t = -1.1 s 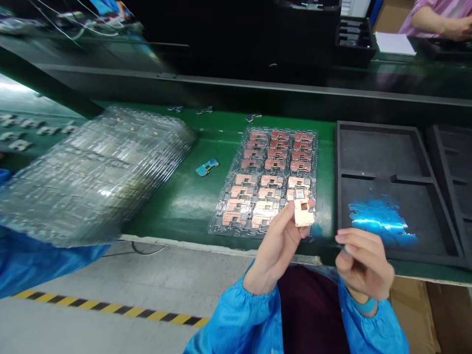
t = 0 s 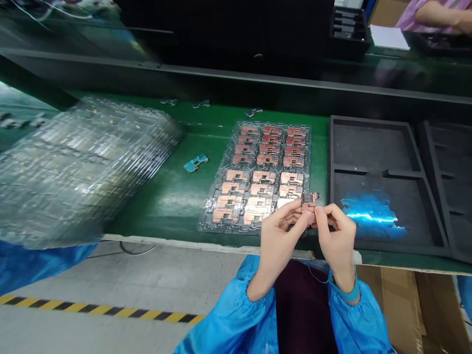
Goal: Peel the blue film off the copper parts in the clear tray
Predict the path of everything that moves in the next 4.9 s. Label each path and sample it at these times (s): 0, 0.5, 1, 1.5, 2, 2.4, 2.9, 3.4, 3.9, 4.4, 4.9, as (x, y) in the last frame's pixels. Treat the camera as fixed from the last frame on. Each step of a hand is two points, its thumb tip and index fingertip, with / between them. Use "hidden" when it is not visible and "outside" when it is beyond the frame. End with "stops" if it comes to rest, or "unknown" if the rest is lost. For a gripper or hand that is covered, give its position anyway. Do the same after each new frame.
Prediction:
copper part: (310, 206) (314, 212) (309, 215) (263, 193) (262, 205) stops
left hand: (316, 211)/(309, 204) (320, 217)/(313, 211) (311, 210)/(309, 217) (258, 190)/(263, 187) (271, 222)/(273, 203) (266, 215)/(268, 198) (253, 200)/(260, 193) (255, 202)/(261, 194) (245, 198)/(255, 191) (254, 197)/(262, 192) (286, 125)/(286, 121)
right hand: (316, 210)/(313, 216) (317, 203)/(316, 201) (318, 204)/(314, 213) (341, 202)/(330, 206) (339, 206)/(330, 209) (339, 206)/(330, 210) (338, 206)/(329, 210) (338, 206)/(329, 210) (338, 207)/(329, 210) (337, 206)/(327, 211) (334, 210)/(324, 214)

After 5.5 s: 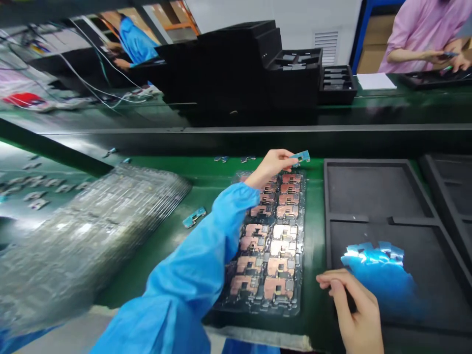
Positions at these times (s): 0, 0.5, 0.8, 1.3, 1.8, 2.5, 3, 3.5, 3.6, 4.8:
copper part: (299, 158) (313, 314) (313, 345) (307, 338) (316, 336) (304, 337) (309, 337) (299, 324) (297, 323) (280, 331)
blue film piece: (300, 156) (316, 272) (314, 295) (306, 313) (315, 298) (307, 302) (309, 324) (303, 315) (301, 311) (323, 343)
left hand: (301, 165)/(297, 165) (313, 287)/(312, 274) (316, 299)/(312, 288) (306, 305)/(309, 302) (311, 302)/(311, 290) (308, 302)/(308, 288) (307, 317)/(308, 305) (300, 298)/(308, 286) (299, 295)/(309, 285) (294, 268)/(299, 255)
right hand: (334, 283)/(322, 284) (332, 274)/(324, 268) (326, 284)/(318, 288) (324, 317)/(310, 311) (324, 284)/(316, 290) (316, 292)/(304, 290) (314, 311)/(308, 313) (312, 325)/(302, 329) (313, 322)/(301, 330) outside

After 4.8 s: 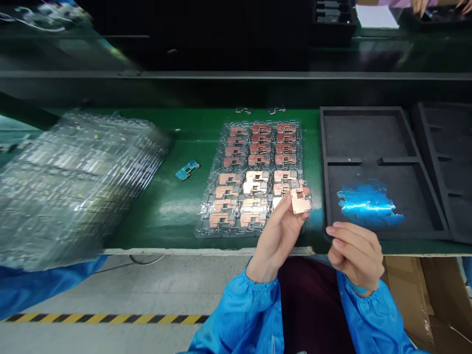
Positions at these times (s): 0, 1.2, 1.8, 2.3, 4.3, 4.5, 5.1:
copper part: (300, 200) (319, 209) (322, 204) (259, 188) (254, 186) stops
copper part: (277, 110) (277, 110) (277, 110) (277, 110) (283, 109) (283, 108) (192, 150)
left hand: (297, 193)/(300, 185) (320, 206)/(319, 209) (325, 215)/(319, 202) (250, 185)/(255, 181) (282, 116)/(282, 113) (284, 113)/(282, 111) (205, 151)/(196, 154)
right hand: (329, 241)/(326, 247) (322, 201)/(322, 202) (320, 198)/(325, 200) (344, 196)/(343, 186) (340, 200)/(332, 200) (340, 201)/(332, 201) (339, 202)/(339, 197)

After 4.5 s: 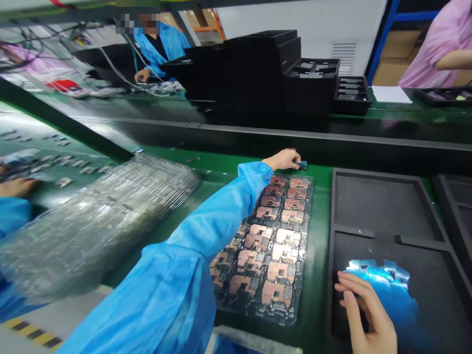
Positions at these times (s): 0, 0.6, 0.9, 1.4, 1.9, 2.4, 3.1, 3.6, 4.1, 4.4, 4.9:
copper part: (301, 164) (218, 197) (218, 201) (224, 204) stops
copper part: hidden hidden hidden (252, 290) (271, 312) (270, 312) (276, 286) (288, 294) (293, 303) (299, 304) (294, 288)
blue film piece: hidden hidden hidden (266, 274) (278, 302) (276, 308) (290, 314) (379, 311) hidden hidden hidden
left hand: (301, 168)/(300, 166) (224, 200)/(216, 201) (210, 200)/(209, 202) (269, 285)/(269, 278) (275, 290)/(283, 271) (273, 295)/(276, 290) (275, 273)/(281, 253) (287, 286)/(288, 271) (299, 294)/(288, 301) (307, 298)/(297, 298) (300, 300)/(295, 276)
right hand: (349, 292)/(339, 287) (348, 293)/(349, 280) (342, 293)/(344, 280) (273, 277)/(270, 276) (291, 281)/(278, 277) (286, 320)/(274, 305) outside (367, 293)/(370, 270) (306, 301)/(303, 298) (306, 289)/(308, 291) (298, 289)/(302, 277)

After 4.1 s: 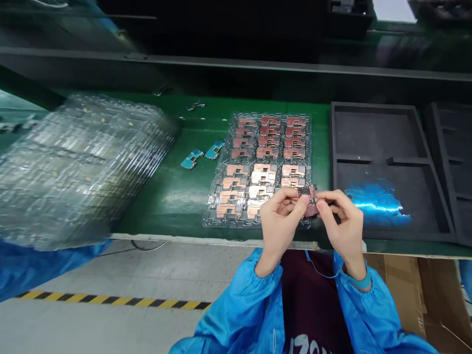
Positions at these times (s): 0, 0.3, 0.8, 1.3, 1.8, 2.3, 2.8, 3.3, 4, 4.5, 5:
copper part: (310, 200) (315, 201) (309, 193) (224, 172) (236, 169) stops
copper part: (195, 105) (195, 105) (195, 105) (195, 105) (195, 105) (195, 105) (196, 63) (293, 193) (297, 213) (294, 206) (284, 196)
blue film piece: hidden hidden hidden hidden hidden hidden (228, 99) (295, 192) (298, 213) (295, 212) (291, 210)
left hand: (313, 195)/(303, 204) (320, 197)/(311, 201) (314, 199)/(306, 189) (212, 174)/(222, 170) (234, 172)/(240, 169) (220, 98)/(217, 94) (231, 104)/(231, 102) (295, 192)/(295, 192) (298, 206)/(300, 194) (291, 201)/(293, 193) (285, 188)/(288, 184)
right hand: (318, 201)/(315, 201) (318, 193)/(318, 198) (310, 195)/(311, 189) (327, 194)/(329, 178) (332, 194)/(331, 185) unknown

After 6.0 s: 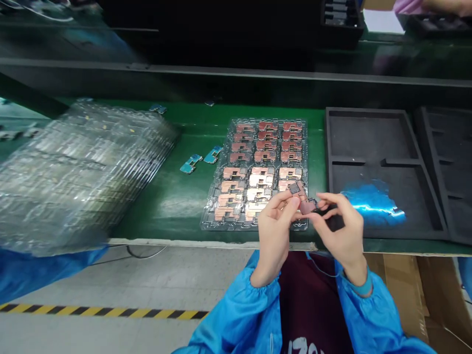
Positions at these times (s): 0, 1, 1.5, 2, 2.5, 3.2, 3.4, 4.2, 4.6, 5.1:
copper part: (213, 154) (213, 154) (213, 154) (213, 154) (211, 153) (276, 192) (293, 196) (293, 202) (290, 193) (295, 191)
copper part: (302, 198) (312, 201) (297, 198) (230, 186) stops
blue film piece: hidden hidden hidden hidden (208, 152) (273, 188) (290, 193) (293, 208) (296, 207) (367, 193)
left hand: (302, 196)/(297, 196) (314, 211)/(308, 195) (280, 205)/(286, 191) (221, 184)/(225, 179) (202, 161)/(206, 155) (275, 191)/(273, 190) (294, 200)/(291, 193) (286, 202)/(289, 194) (283, 188)/(290, 177) (296, 192)/(292, 181)
right hand: (313, 211)/(317, 198) (315, 191)/(313, 193) (312, 191)/(308, 190) (329, 190)/(327, 185) (328, 192)/(326, 189) (283, 192)/(282, 184) (299, 185)/(296, 194) (301, 215)/(290, 211) (310, 229)/(303, 233) (364, 186)/(369, 174)

